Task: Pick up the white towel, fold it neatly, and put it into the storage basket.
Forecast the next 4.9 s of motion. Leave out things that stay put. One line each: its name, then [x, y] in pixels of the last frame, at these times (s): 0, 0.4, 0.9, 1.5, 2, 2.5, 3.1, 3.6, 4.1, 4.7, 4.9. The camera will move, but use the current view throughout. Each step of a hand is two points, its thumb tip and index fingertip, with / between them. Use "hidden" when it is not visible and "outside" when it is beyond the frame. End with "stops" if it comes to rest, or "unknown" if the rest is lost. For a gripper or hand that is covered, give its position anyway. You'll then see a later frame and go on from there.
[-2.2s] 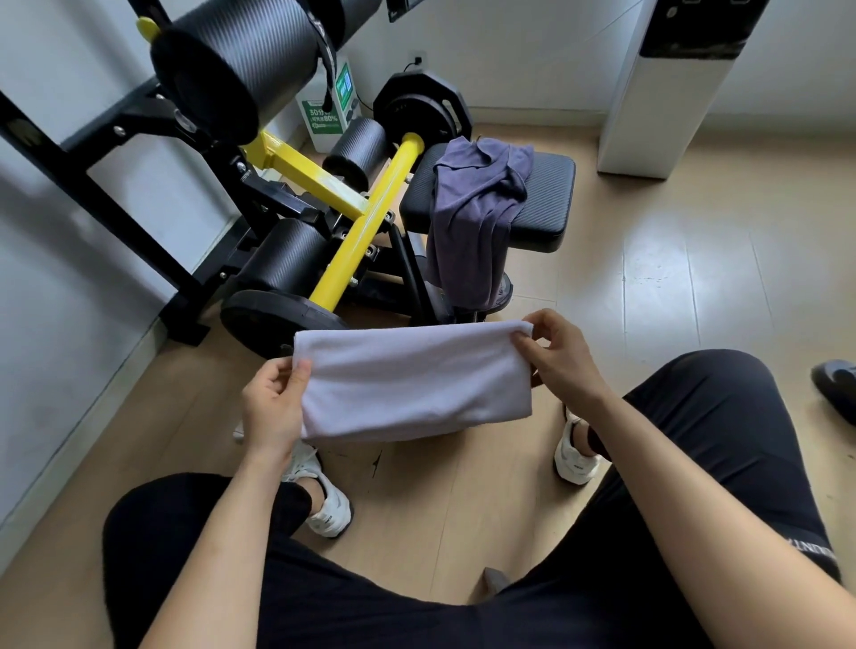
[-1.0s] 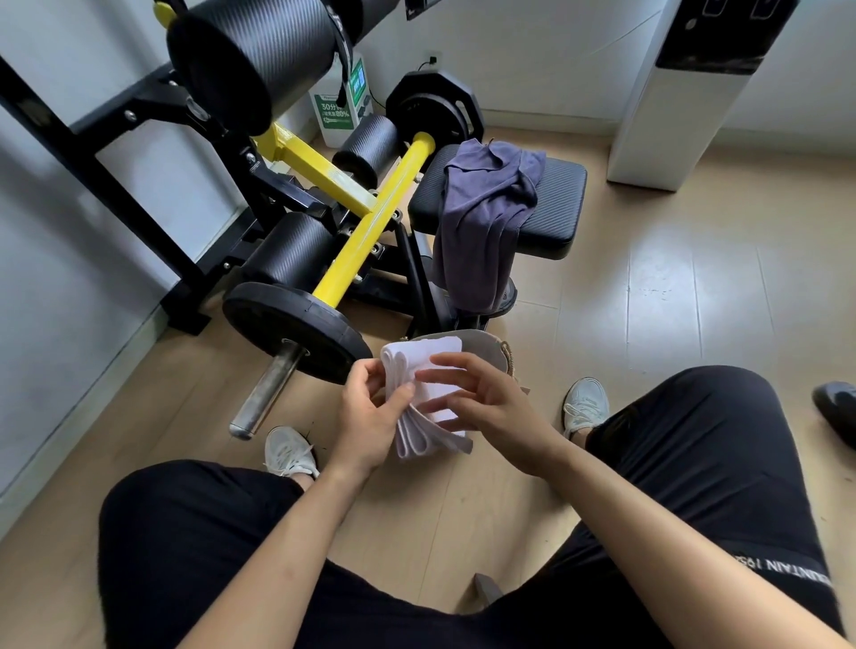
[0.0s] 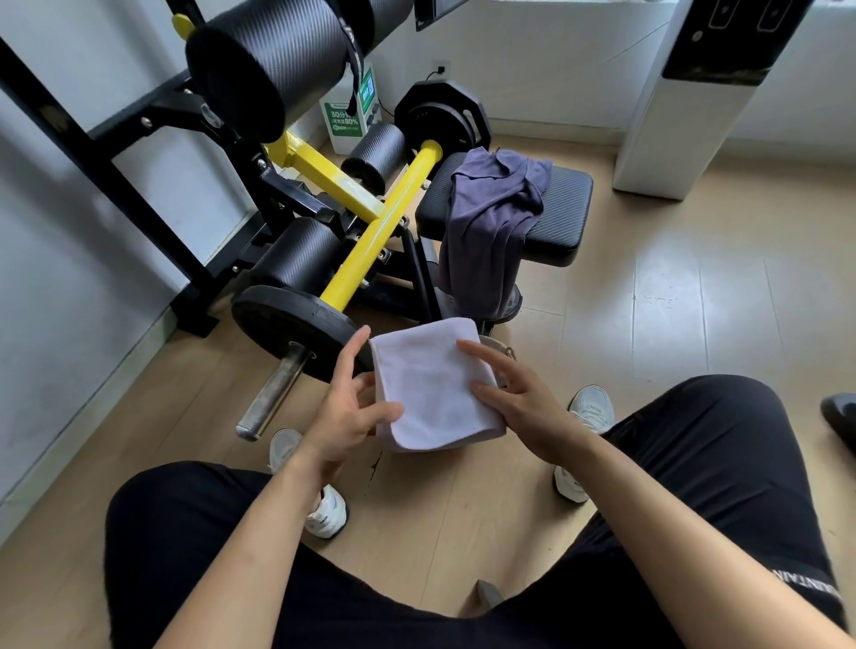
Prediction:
white towel: [435, 383] [435, 407] [434, 417] [428, 412] [432, 407] [458, 405] [471, 363] [487, 371] [485, 379] stops
left hand: [407, 409]/[374, 334] [421, 438]/[412, 370] [438, 455]/[420, 378] [436, 428]/[411, 367] [432, 417]/[416, 351] [446, 414]/[446, 365] [469, 378]/[464, 341] [486, 383]/[478, 352] [478, 387]/[479, 360] [487, 399]/[484, 367] [482, 404]/[475, 367]
right hand: [472, 384]/[456, 344] [459, 431]/[451, 357] [447, 452]/[446, 359] [459, 434]/[422, 396] [440, 433]/[432, 381] [462, 425]/[453, 376] [499, 366]/[496, 334] [513, 386]/[504, 355] stops

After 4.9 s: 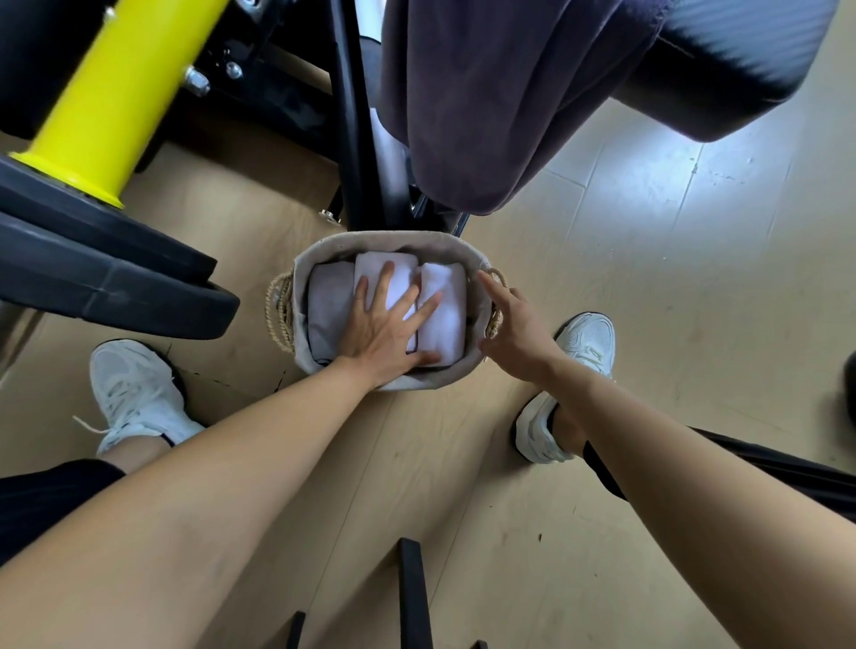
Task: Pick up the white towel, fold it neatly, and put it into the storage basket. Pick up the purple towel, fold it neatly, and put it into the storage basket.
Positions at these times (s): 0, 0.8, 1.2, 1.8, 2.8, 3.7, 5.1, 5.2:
purple towel: [498, 87] [498, 87] [498, 87] [498, 87] outside outside outside outside
left hand: [438, 353]/[435, 287] [435, 351]/[424, 290] [428, 319]/[423, 279] outside outside unknown
right hand: [485, 342]/[483, 272] [496, 366]/[488, 294] [543, 285]/[534, 225] [647, 22]/outside outside [585, 58]/outside outside outside

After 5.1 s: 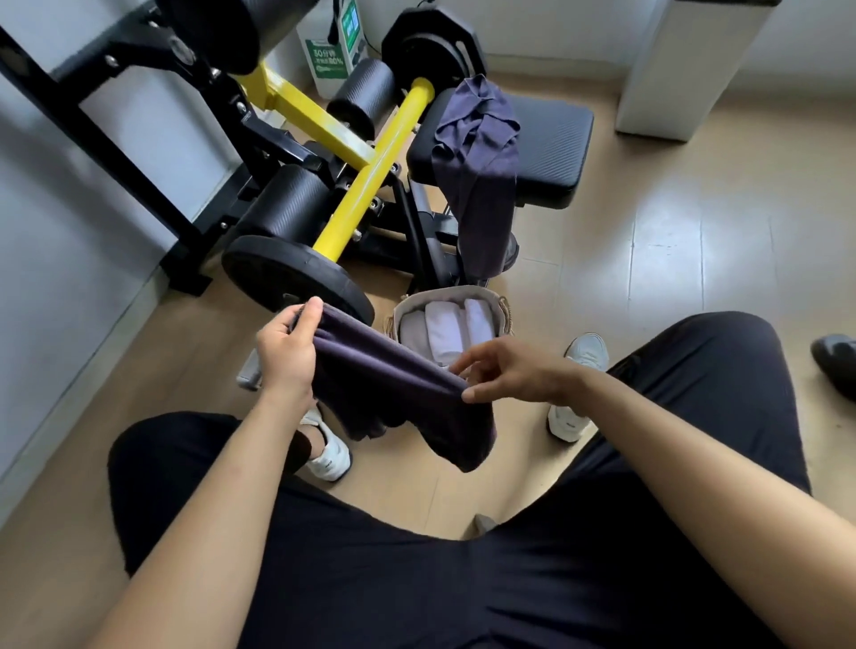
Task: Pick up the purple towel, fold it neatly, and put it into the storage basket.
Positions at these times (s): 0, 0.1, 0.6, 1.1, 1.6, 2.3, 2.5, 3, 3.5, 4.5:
purple towel: [399, 388] [393, 383] [376, 368] [430, 406] [435, 375] [450, 362] [435, 358] [457, 360] [450, 330] [462, 389]
left hand: [316, 299]/[326, 317] [294, 296]/[305, 315] [261, 309]/[274, 322] [415, 348]/[424, 361] [399, 364]/[408, 356] [397, 355]/[411, 355] [403, 342]/[411, 357] [397, 372]/[402, 366] [368, 329]/[371, 335] [432, 350]/[436, 338]
right hand: [463, 397]/[456, 386] [473, 409]/[472, 400] [491, 372]/[483, 370] [434, 362]/[423, 341] [456, 345]/[458, 347] [491, 305]/[492, 311] [489, 314]/[490, 320] [516, 286]/[515, 289] [540, 285]/[538, 279] [453, 341]/[454, 337]

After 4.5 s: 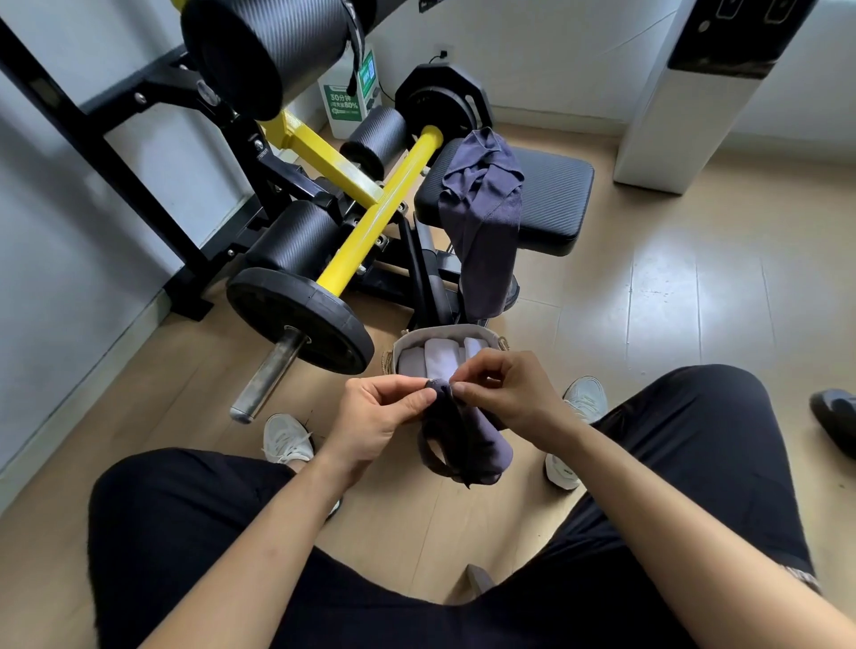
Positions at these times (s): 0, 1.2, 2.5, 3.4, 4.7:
purple towel: [460, 435] [401, 408] [439, 386] [443, 398] [422, 421]
left hand: [432, 396]/[436, 384] [319, 345]/[325, 341] [307, 356]/[313, 355] [414, 385]/[414, 379] [375, 375]/[374, 372]
right hand: [453, 387]/[455, 385] [489, 418]/[489, 411] [525, 337]/[528, 342] [463, 366]/[454, 366] [470, 378]/[468, 366]

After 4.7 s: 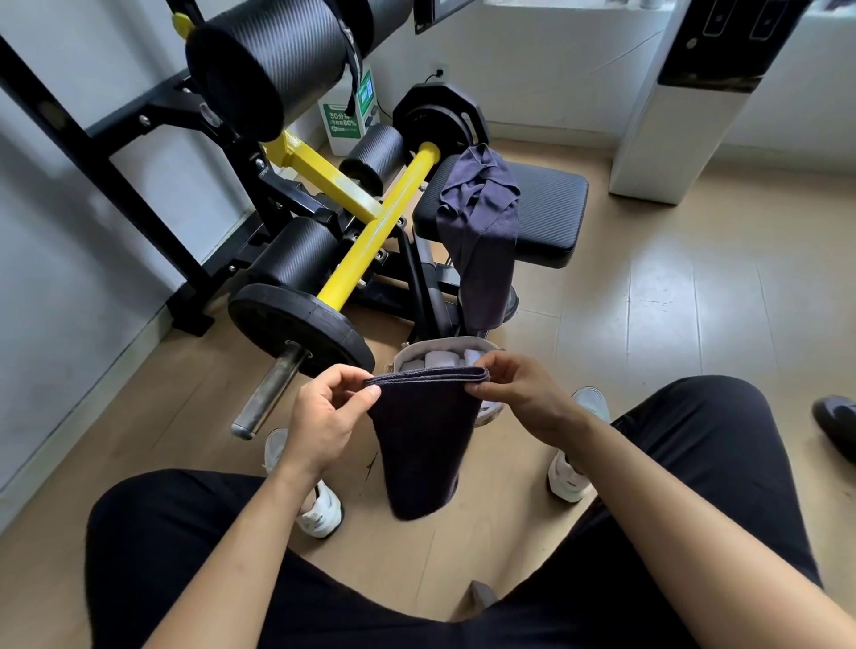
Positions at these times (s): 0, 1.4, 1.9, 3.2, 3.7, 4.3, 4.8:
purple towel: [423, 435] [381, 403] [370, 391] [431, 420] [420, 411] [408, 404] [420, 414]
left hand: [376, 390]/[375, 387] [301, 343]/[312, 352] [257, 348]/[271, 353] [418, 393]/[417, 385] [405, 390]/[399, 376] [359, 364]/[361, 373] [400, 429]/[394, 367]
right hand: [470, 391]/[468, 379] [465, 440]/[469, 431] [479, 395]/[476, 394] [449, 398]/[443, 367] [456, 397]/[445, 364] [448, 390]/[441, 391] [451, 421]/[447, 352]

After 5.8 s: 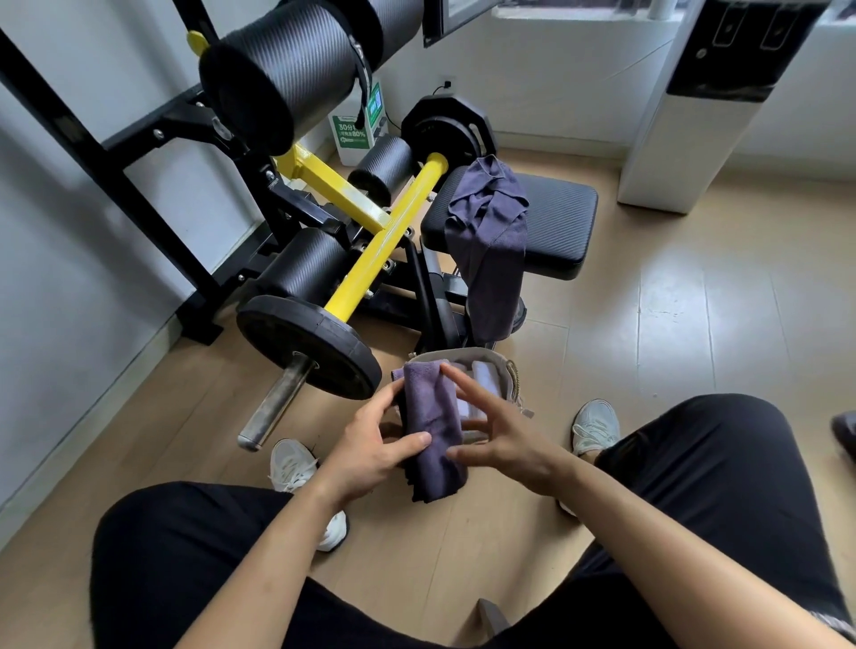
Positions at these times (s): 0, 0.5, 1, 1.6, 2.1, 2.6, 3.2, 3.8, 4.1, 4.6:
purple towel: [431, 428] [441, 448] [435, 411] [430, 388] [419, 391] [422, 393] stops
purple towel: [488, 238] [488, 238] [488, 238] [488, 238] [488, 238] [488, 238] [488, 238] [488, 238] [488, 238] [483, 219]
left hand: [427, 438]/[416, 380] [445, 474]/[444, 400] [430, 432]/[435, 381] [424, 406]/[424, 373] [417, 414]/[387, 403] [420, 422]/[397, 397] [422, 426]/[394, 396] [459, 307]/[457, 293] [494, 264]/[475, 262] [466, 233]/[471, 237]
right hand: [446, 452]/[441, 367] [438, 478]/[440, 389] [458, 424]/[449, 373] [440, 404]/[436, 365] [429, 412]/[417, 378] [422, 419]/[415, 385] [445, 388]/[436, 367] [499, 264]/[498, 248] [510, 257]/[509, 230] [498, 242]/[508, 203]

